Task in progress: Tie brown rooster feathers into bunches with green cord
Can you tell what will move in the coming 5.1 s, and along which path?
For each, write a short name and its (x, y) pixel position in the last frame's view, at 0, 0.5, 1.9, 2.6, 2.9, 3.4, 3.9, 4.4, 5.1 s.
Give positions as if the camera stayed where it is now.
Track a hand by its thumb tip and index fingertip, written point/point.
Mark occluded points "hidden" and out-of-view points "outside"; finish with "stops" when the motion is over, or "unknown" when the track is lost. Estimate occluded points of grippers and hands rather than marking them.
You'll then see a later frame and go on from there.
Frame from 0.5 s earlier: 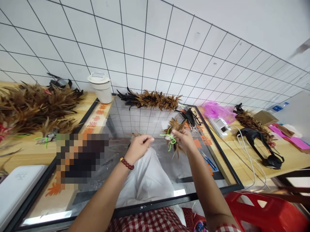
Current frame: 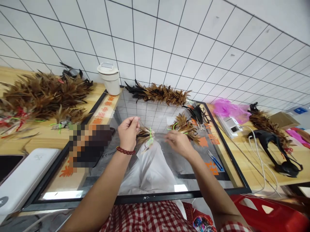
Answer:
brown and black feather bunch: (144, 135) (144, 135) (142, 135) (152, 116) (146, 118) (138, 118) (137, 119) (150, 124) (153, 124)
left hand: (139, 118)/(140, 119) (137, 117)/(137, 119) (134, 117)/(135, 119) (145, 122)/(146, 123) (151, 126)/(152, 128) (147, 122)/(147, 124) (147, 122)/(146, 124) (157, 133)/(157, 135) (158, 131)/(158, 134)
right hand: (167, 139)/(164, 139) (153, 130)/(152, 132) (152, 138)/(149, 134) (153, 122)/(155, 126) (149, 127)/(151, 130) (148, 133)/(149, 134) (148, 130)/(152, 131) (156, 131)/(156, 135) (149, 126)/(149, 125)

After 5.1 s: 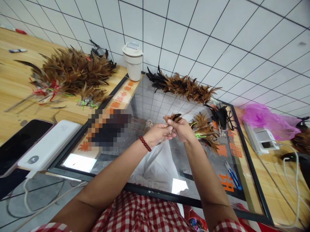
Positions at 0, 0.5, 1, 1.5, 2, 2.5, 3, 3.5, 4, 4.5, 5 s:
brown and black feather bunch: (173, 119) (159, 114) (169, 116) (174, 117) (148, 106) (166, 114) (164, 120) (170, 119) (171, 125) (164, 125) (166, 124)
left hand: (175, 127)/(174, 130) (165, 119)/(166, 120) (172, 124)/(171, 127) (175, 126)/(174, 130) (153, 113)/(154, 116) (167, 122)/(167, 126) (168, 123)/(166, 128) (168, 118)/(166, 117) (171, 121)/(169, 127) (169, 121)/(168, 128) (170, 121)/(170, 125)
right hand: (167, 119)/(166, 118) (165, 126)/(169, 107) (172, 121)/(170, 127) (168, 121)/(168, 122) (159, 147)/(156, 148) (171, 125)/(165, 123) (172, 123)/(163, 118) (172, 121)/(169, 122) (167, 124)/(168, 130) (170, 118)/(170, 118) (170, 119)/(170, 118)

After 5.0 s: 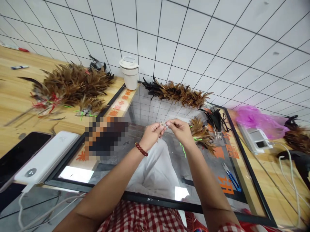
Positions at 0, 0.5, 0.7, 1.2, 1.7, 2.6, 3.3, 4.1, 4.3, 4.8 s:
brown and black feather bunch: (162, 129) (161, 131) (167, 134) (161, 134) (163, 138) (166, 140) (169, 143) (165, 143) (165, 143) (171, 146)
left hand: (166, 126)/(166, 130) (168, 127)/(166, 131) (174, 133)/(174, 135) (168, 128)/(168, 131) (169, 128)/(169, 131) (173, 131)/(171, 135) (176, 133)/(175, 139) (172, 131)/(171, 136) (172, 131)/(169, 137) (176, 135)/(176, 137)
right hand: (166, 124)/(166, 124) (212, 211)/(212, 201) (190, 159)/(187, 150) (187, 126)/(184, 127) (169, 128)/(168, 128) (172, 130)/(172, 130) (175, 131)/(174, 134) (174, 134)/(169, 125) (176, 132)/(172, 123) (176, 132)/(176, 135)

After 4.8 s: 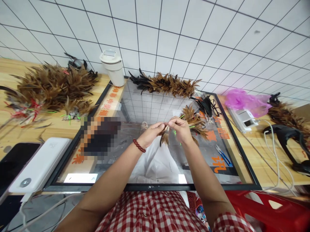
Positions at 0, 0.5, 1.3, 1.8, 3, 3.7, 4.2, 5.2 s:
brown and black feather bunch: (165, 136) (157, 127) (160, 134) (157, 126) (160, 125) (162, 129) (160, 130) (157, 123)
neon green cord: (175, 133) (176, 132) (172, 124) (170, 119) (164, 121) (164, 127) (162, 127) (164, 122)
left hand: (167, 125)/(168, 128) (160, 118)/(160, 124) (168, 126)/(167, 130) (161, 119)/(161, 125) (162, 122)/(161, 128) (163, 128)/(162, 134) (162, 128)/(162, 133) (160, 119)/(160, 124)
right hand: (168, 123)/(168, 126) (177, 126)/(177, 127) (164, 123)/(164, 126) (174, 118)/(170, 114) (167, 124)/(165, 126) (168, 123)/(164, 126) (168, 131)/(165, 133) (163, 123)/(164, 126)

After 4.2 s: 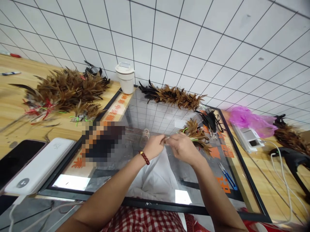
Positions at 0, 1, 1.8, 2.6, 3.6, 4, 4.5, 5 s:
brown and black feather bunch: (164, 141) (161, 134) (168, 141) (166, 138) (161, 132) (160, 130) (159, 128) (161, 133)
neon green cord: (166, 139) (169, 134) (171, 140) (167, 136) (164, 136) (163, 137) (163, 134) (159, 133)
left hand: (165, 140)/(165, 145) (165, 131)/(164, 136) (171, 142)/(170, 148) (168, 136)/(169, 143) (164, 134)/(168, 133) (165, 135)/(167, 135) (162, 131)/(163, 133) (161, 131)/(161, 132)
right hand: (171, 144)/(168, 146) (168, 135)/(167, 138) (171, 135)/(171, 136) (169, 136)/(169, 139) (169, 134)/(166, 135) (167, 137)/(166, 136) (170, 139)/(169, 140) (168, 141)/(167, 143)

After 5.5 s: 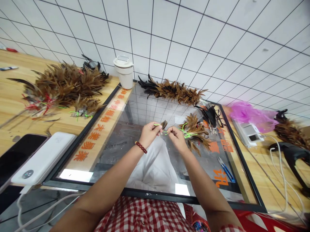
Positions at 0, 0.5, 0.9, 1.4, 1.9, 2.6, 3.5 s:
left hand: (163, 126)/(161, 128) (165, 133)/(168, 132) (166, 128)/(165, 131) (166, 130)/(163, 128) (166, 133)/(165, 131) (162, 131)/(165, 130) (163, 131)/(167, 130)
right hand: (168, 133)/(168, 134) (167, 130)/(167, 133) (166, 131)/(164, 132) (169, 134)/(168, 134) (168, 130)/(164, 129) (165, 132)/(163, 133) (165, 133)/(164, 134)

